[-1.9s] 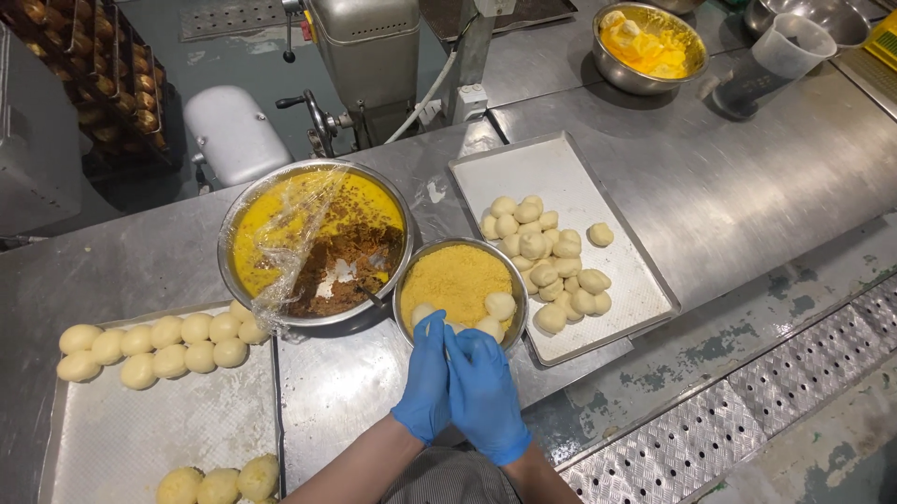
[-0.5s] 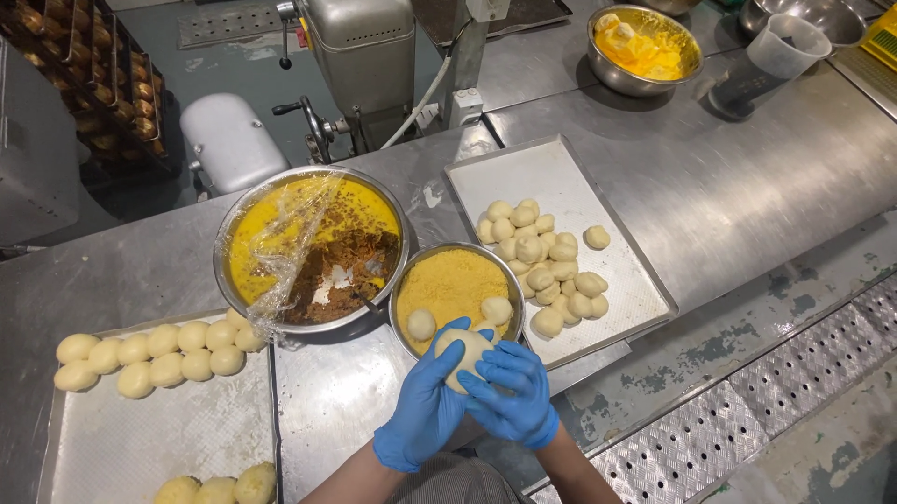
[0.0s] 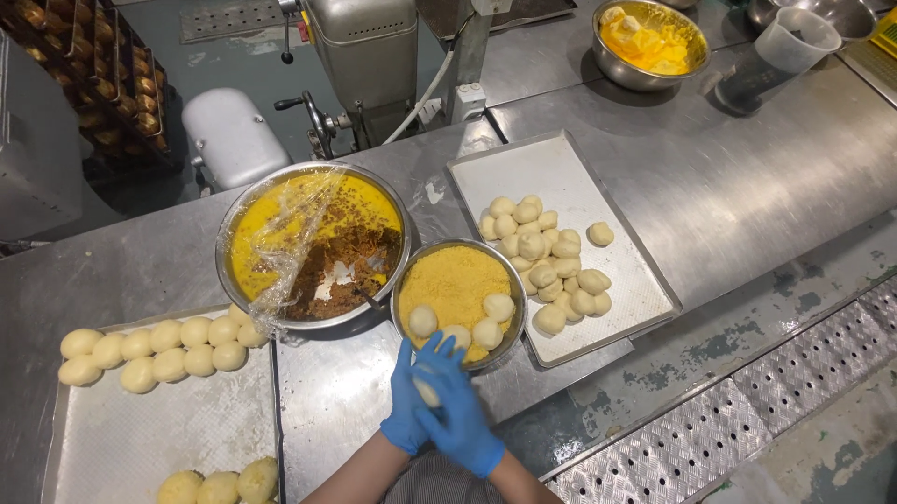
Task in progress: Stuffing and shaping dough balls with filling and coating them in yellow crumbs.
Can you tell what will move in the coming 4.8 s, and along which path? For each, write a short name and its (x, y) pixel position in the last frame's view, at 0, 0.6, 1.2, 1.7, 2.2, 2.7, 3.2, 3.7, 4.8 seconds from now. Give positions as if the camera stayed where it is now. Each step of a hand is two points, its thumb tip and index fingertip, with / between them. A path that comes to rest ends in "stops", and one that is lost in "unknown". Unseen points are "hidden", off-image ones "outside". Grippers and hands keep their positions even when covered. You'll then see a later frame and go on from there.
stuffed dough ball: (426, 392) (444, 300) (436, 291) stops
pale dough piece: (139, 374) (139, 374) (139, 374) (139, 374) (146, 373) (123, 374) (415, 352) (472, 379) (479, 366)
left hand: (405, 344)/(439, 331) (365, 354)/(383, 341) (338, 378)/(351, 372) (184, 390)/(200, 392) (148, 357)/(148, 369) (152, 374)/(117, 381) (413, 349)/(415, 333) (466, 364)/(469, 346) (473, 352)/(473, 334)
right hand: (434, 388)/(436, 353) (448, 323)/(432, 289) (427, 300)/(411, 279) (416, 308)/(416, 279) (377, 366)/(367, 355) (361, 374)/(351, 360) (435, 356)/(434, 344) (483, 353)/(480, 344) (494, 354)/(493, 345)

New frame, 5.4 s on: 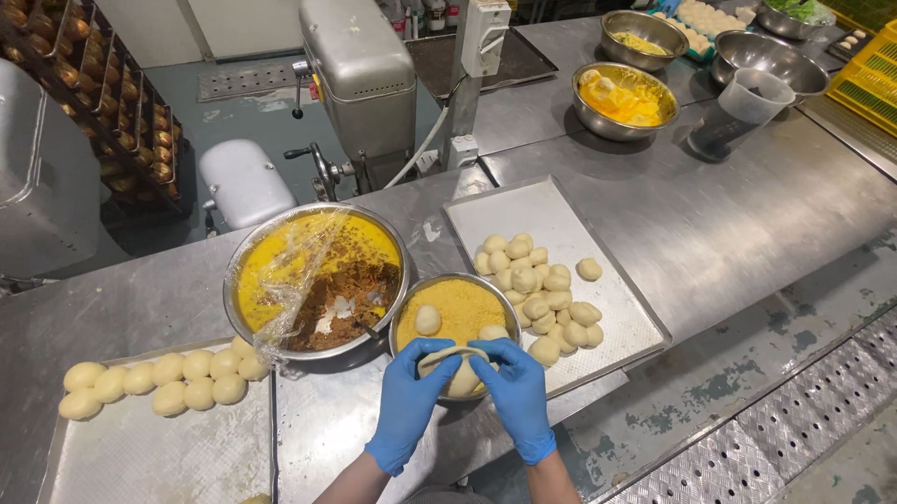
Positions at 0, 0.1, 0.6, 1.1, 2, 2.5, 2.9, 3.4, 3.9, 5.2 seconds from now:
pale dough piece: (457, 370) (455, 369) (455, 370) (455, 373) (458, 370) (463, 377) (466, 373) (469, 365) (474, 365) (497, 383)
left hand: (453, 362)/(451, 350) (451, 360)/(448, 349) (455, 363)/(453, 352) (462, 369)/(457, 348) (452, 358)/(452, 349) (460, 363)/(458, 353) (464, 362)/(461, 354) (457, 353)/(454, 349) (463, 354)/(467, 347) (486, 369)/(487, 356)
right hand: (474, 361)/(473, 353) (482, 364)/(475, 342) (471, 365)/(472, 356) (477, 353)/(476, 346) (482, 366)/(481, 358) (482, 363)/(481, 359) (488, 359)/(488, 360) (495, 355)/(490, 352) (478, 381)/(481, 350) (511, 384)/(513, 374)

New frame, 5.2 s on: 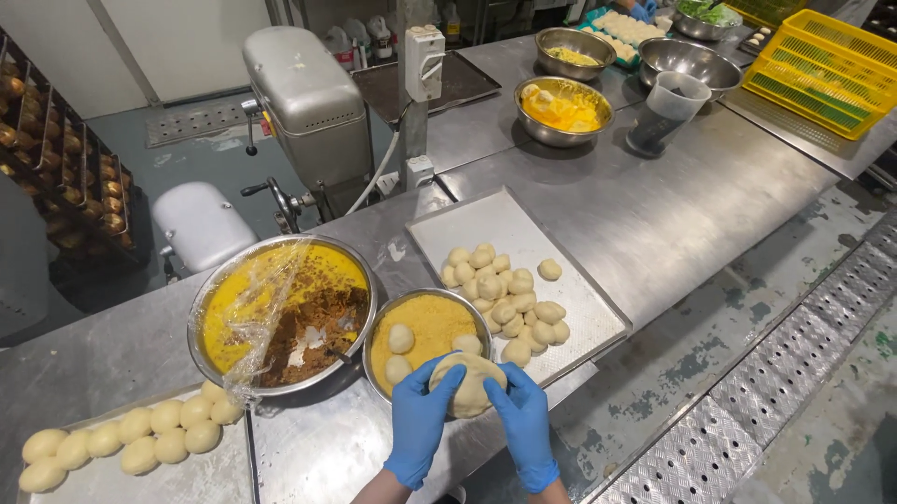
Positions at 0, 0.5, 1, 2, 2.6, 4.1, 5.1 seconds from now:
pale dough piece: (468, 384) (492, 399) (542, 395) (522, 398) (509, 410) (520, 405) (514, 393)
left hand: (457, 371)/(458, 359) (488, 399)/(487, 385) (536, 410)/(541, 381) (516, 361)/(508, 371) (474, 345)/(494, 379) (523, 398)/(526, 394) (522, 379)/(521, 366)
right hand: (483, 383)/(484, 373) (506, 390)/(507, 381) (540, 403)/(545, 391) (526, 406)/(536, 381) (516, 415)/(523, 399) (530, 379)/(537, 377) (538, 364)/(532, 364)

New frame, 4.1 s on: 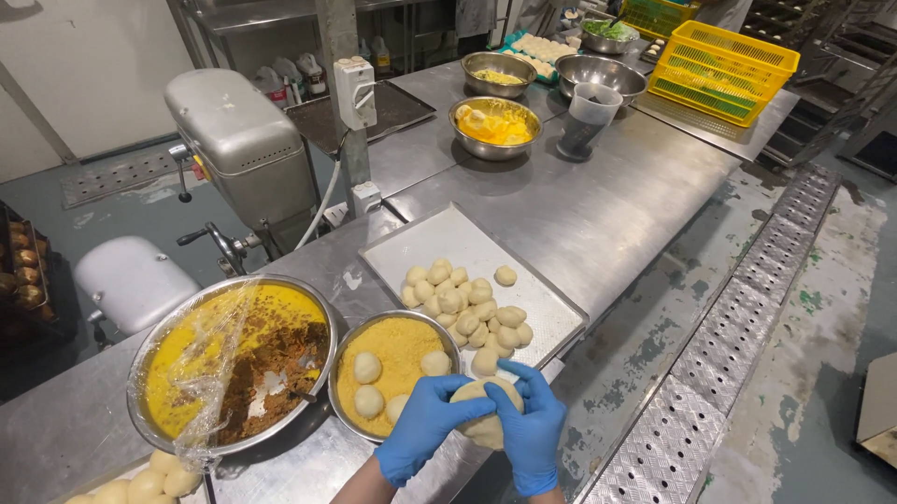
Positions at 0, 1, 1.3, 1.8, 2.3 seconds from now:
pale dough piece: (486, 412) (479, 402) (478, 393) (478, 413) (486, 400)
left hand: (487, 404)/(490, 400) (484, 386)/(481, 373) (483, 380)/(476, 356) (475, 412)/(479, 405) (478, 399)/(481, 368)
right hand: (493, 385)/(499, 382) (498, 369)/(494, 370) (499, 372)/(485, 374) (472, 404)/(480, 362) (504, 379)/(507, 376)

